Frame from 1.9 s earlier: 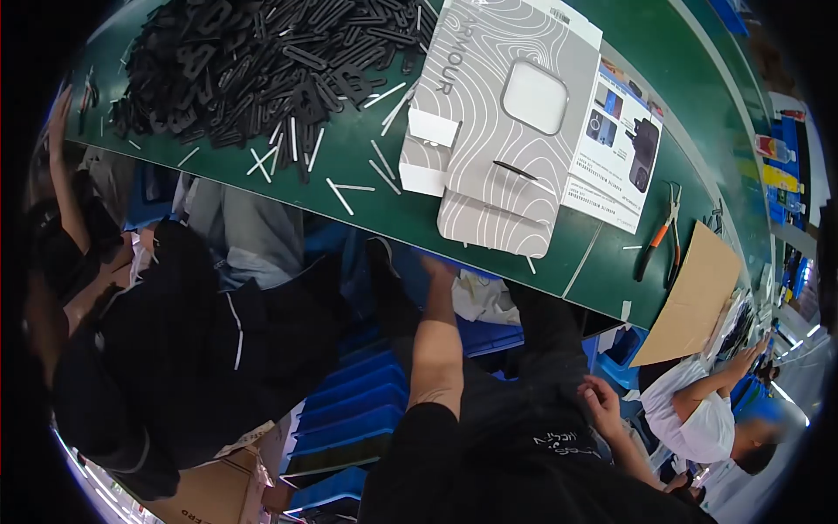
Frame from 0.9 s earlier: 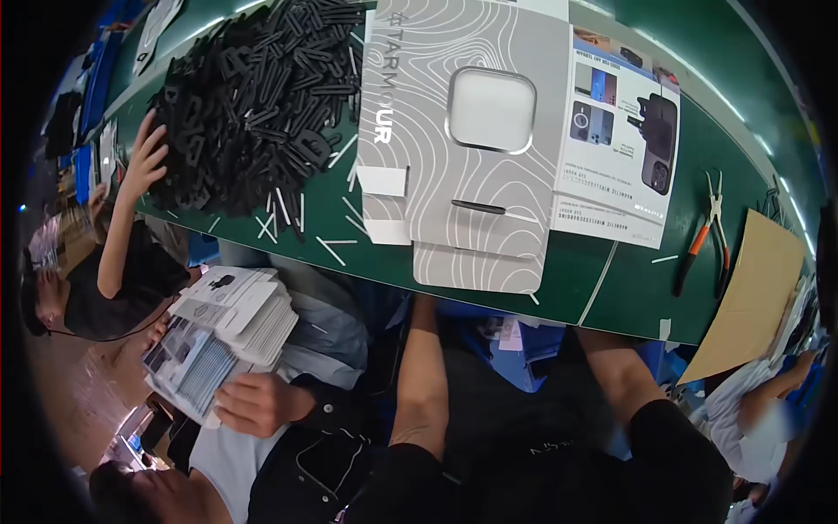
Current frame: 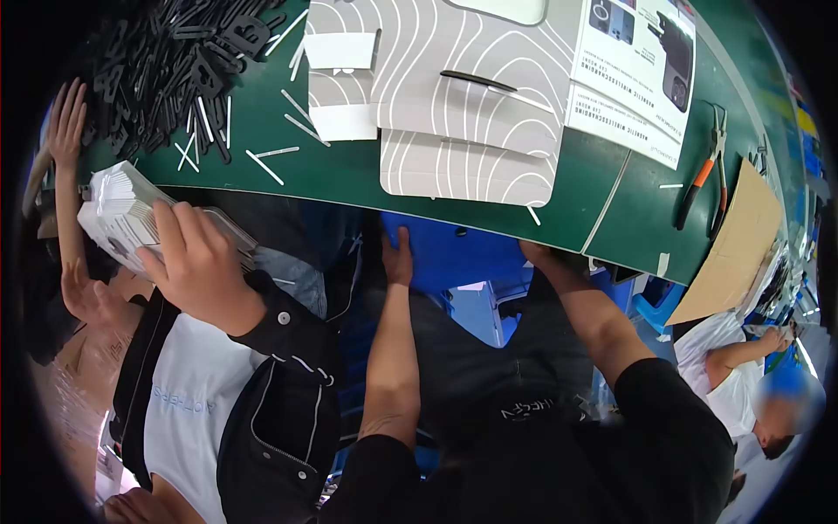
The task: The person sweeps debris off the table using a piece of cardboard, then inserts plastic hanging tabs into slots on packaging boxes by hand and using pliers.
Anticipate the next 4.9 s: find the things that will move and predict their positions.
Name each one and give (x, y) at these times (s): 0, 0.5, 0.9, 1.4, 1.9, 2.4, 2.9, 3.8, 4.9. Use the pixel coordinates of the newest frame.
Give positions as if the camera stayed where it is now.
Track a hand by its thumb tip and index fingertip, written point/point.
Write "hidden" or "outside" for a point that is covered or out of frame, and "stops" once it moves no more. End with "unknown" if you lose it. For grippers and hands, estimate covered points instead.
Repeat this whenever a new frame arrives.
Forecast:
blue plastic stool: (454, 254) (459, 255) (465, 269) (455, 235) (451, 199) (434, 200) (465, 244) hidden (618, 282)
large blue plastic crate: hidden (608, 317) (608, 317) (608, 317) (608, 317) (594, 314) (602, 333) hidden (594, 329)
left hand: (407, 232)/(397, 230) (419, 186)/(409, 168) (413, 210)/(410, 195) (422, 190)/(400, 169) (461, 200)/(448, 167) (457, 189)/(438, 163) (482, 193)/(478, 159) (241, 238)/(214, 200) (608, 338)/(599, 309)
right hand: (521, 224)/(528, 209) (531, 216)/(535, 199) (532, 232)/(540, 215) (583, 280)/(580, 265) (561, 295)/(572, 297) (566, 273)/(573, 282) (558, 310)/(549, 304) (636, 256)/(624, 247) (695, 308)/(689, 296)

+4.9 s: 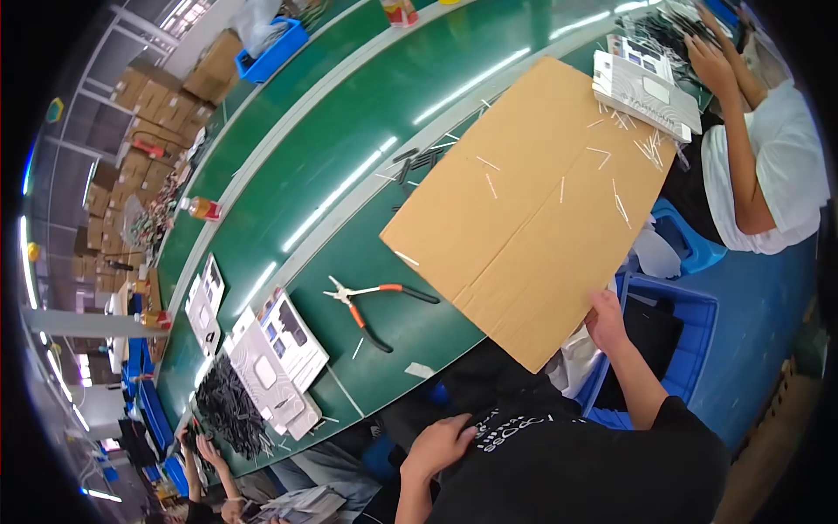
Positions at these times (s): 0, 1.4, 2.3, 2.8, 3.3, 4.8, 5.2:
brown cardboard sheet: (537, 210) (407, 242) (395, 292) (384, 296) (362, 299) (313, 206) (491, 307)
left hand: (473, 428)/(466, 412) (311, 367)/(309, 344) (232, 412)/(223, 385) (241, 435)/(231, 400) (199, 424)/(195, 385) (151, 393)/(147, 369) (308, 384)/(302, 336)
right hand: (599, 284)/(577, 290) (592, 251)/(568, 251) (605, 316)/(604, 271) (573, 287)/(567, 247) (569, 267)/(561, 227) (688, 275)/(638, 261) (645, 355)/(638, 332)

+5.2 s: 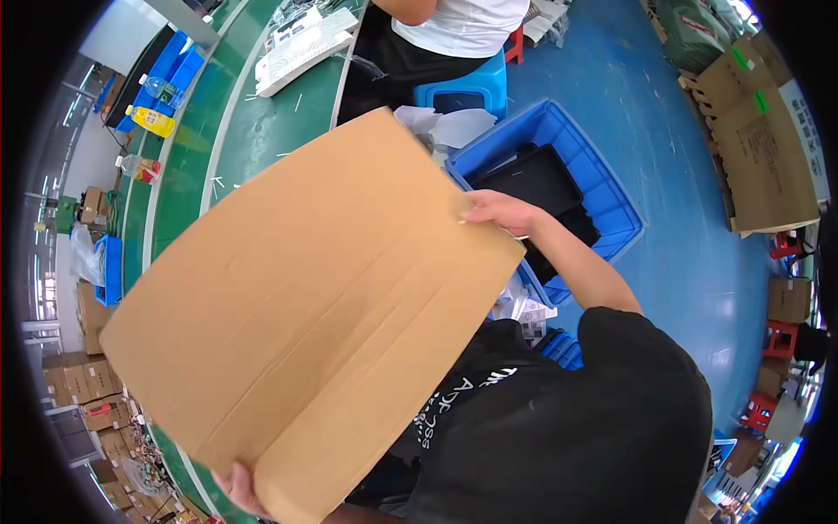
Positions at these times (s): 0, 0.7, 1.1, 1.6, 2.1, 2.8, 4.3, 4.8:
brown cardboard sheet: (314, 321) (517, 226) (536, 208) (517, 217) (510, 212) stops
black plastic tray: (376, 249) (376, 249) (376, 249) (376, 249) (376, 249) (371, 237) (408, 249) (407, 240)
left hand: (239, 466)/(216, 439) (416, 276)/(425, 269) (407, 303)/(416, 296) (401, 347)/(405, 334) (278, 348)/(247, 342) (273, 355)/(253, 345) (285, 352)/(257, 350) (286, 354)/(260, 354)
right hand: (469, 221)/(453, 212) (620, 259)/(615, 252) (608, 262)/(606, 258) (565, 270)/(562, 268) (353, 239)/(337, 211) (391, 266)/(400, 242) (418, 238)/(434, 245) (418, 230)/(429, 247)

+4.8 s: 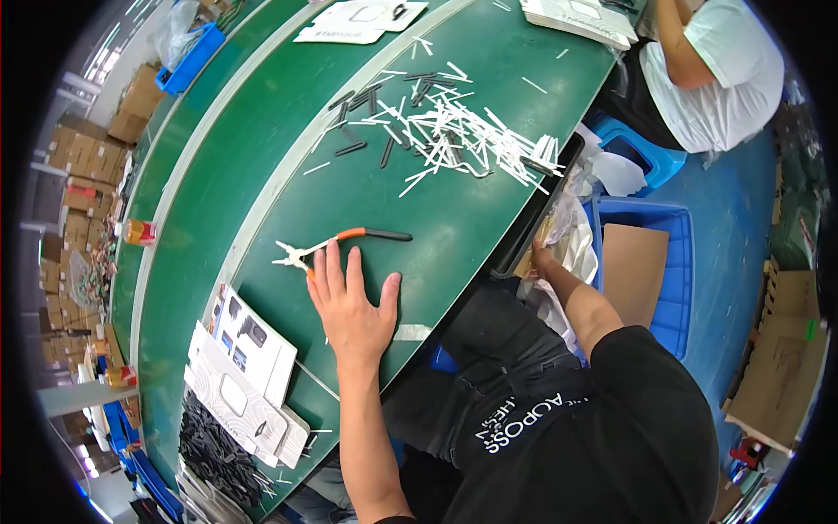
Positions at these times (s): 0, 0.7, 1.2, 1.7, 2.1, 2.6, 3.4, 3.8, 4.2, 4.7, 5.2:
orange-handled pliers: (318, 253) (318, 253) (318, 253) (318, 253) (318, 253) (318, 263) (275, 259) (261, 267) (271, 282) stops
stack of flat printed packaging boxes: (242, 380) (242, 380) (242, 380) (242, 380) (242, 380) (250, 382) (244, 366) (247, 372) (238, 380) (259, 363) (256, 364)
left hand: (395, 274)/(358, 251) (512, 374)/(501, 377) (411, 385)/(416, 385) (452, 321)/(449, 316) (290, 461)/(276, 462) (241, 418)/(227, 424) (220, 409)/(207, 396) (224, 425)/(210, 411) (221, 431)/(222, 424) (235, 439)/(236, 433) (237, 443)/(236, 433)
right hand: (537, 235)/(530, 254) (547, 260)/(540, 265) (536, 238)/(536, 244) (524, 235)/(523, 240) (497, 350)/(498, 350) (320, 298)/(287, 264) (281, 278)/(255, 251) (280, 294)/(256, 265) (265, 376)/(242, 348) (284, 371)/(263, 334) (272, 382)/(255, 354)

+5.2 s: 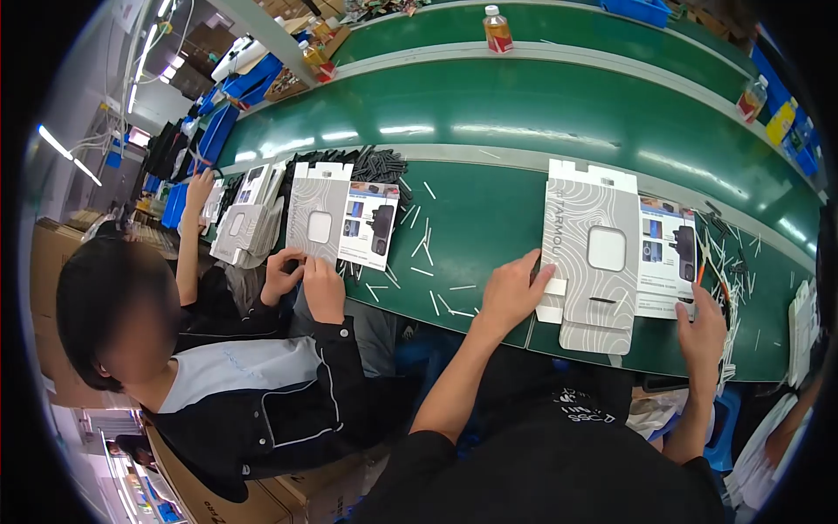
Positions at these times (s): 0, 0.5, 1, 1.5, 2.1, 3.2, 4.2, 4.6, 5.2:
stack of flat printed packaging boxes: (615, 255) (615, 236) stops
bunch of black plastic hanging tabs: hidden (386, 176) (403, 195) (475, 210) (530, 214) (529, 232) stops
bunch of black plastic hanging tabs: hidden hidden hidden (345, 178) (345, 178) (337, 170) (345, 170) (402, 152) (523, 203)
left hand: (547, 270)/(539, 259) (443, 236)/(408, 223) (435, 219)/(389, 213) (499, 217)/(464, 201) (556, 232)/(536, 208) (338, 163)/(323, 178) (333, 152)/(334, 155) (390, 137)/(391, 135) (525, 194)/(520, 183)
right hand: (689, 307)/(696, 285) (406, 156)/(391, 148) (376, 181)/(369, 173) (470, 201)/(462, 198) (540, 209)/(537, 206) (341, 161)/(346, 162) (338, 152)/(334, 154) (394, 135)/(388, 136) (531, 188)/(524, 178)

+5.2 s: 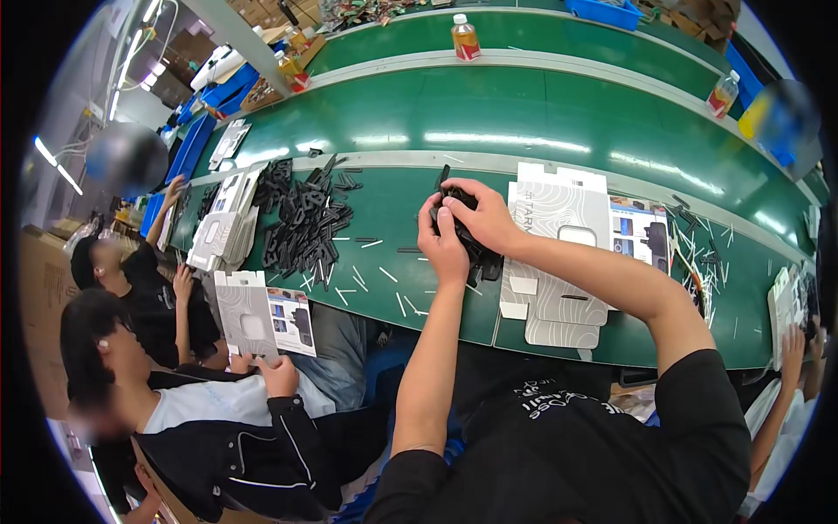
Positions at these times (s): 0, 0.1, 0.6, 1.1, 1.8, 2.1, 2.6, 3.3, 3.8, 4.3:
orange-handled pliers: (689, 269) (689, 269) (689, 269) (689, 269) (678, 251) (687, 249) (709, 287) stops
stack of flat printed packaging boxes: (583, 249) (583, 249) (583, 249) (583, 249) (583, 249) (583, 249) (580, 255) (598, 255) stops
bunch of black plastic hanging tabs: (484, 262) (484, 262) (484, 262) (484, 262) (484, 262) (484, 262) (484, 262) (484, 262) (471, 247) (483, 248)
left hand: (446, 209)/(444, 195) (451, 209)/(447, 195) (442, 219)/(441, 207) (459, 193)/(466, 180) (451, 223)/(445, 198) (529, 315)/(526, 289) (532, 321)/(526, 292) (552, 336)/(548, 300) (474, 253)/(437, 215) (475, 230)/(439, 203)
right hand: (455, 201)/(450, 187) (460, 202)/(455, 188) (467, 213)/(460, 204) (515, 209)/(508, 196) (677, 252)/(682, 246) (688, 258)/(693, 256) (652, 208)/(652, 190) (638, 219)/(641, 206) (445, 179)/(433, 170) (435, 196)/(440, 204)

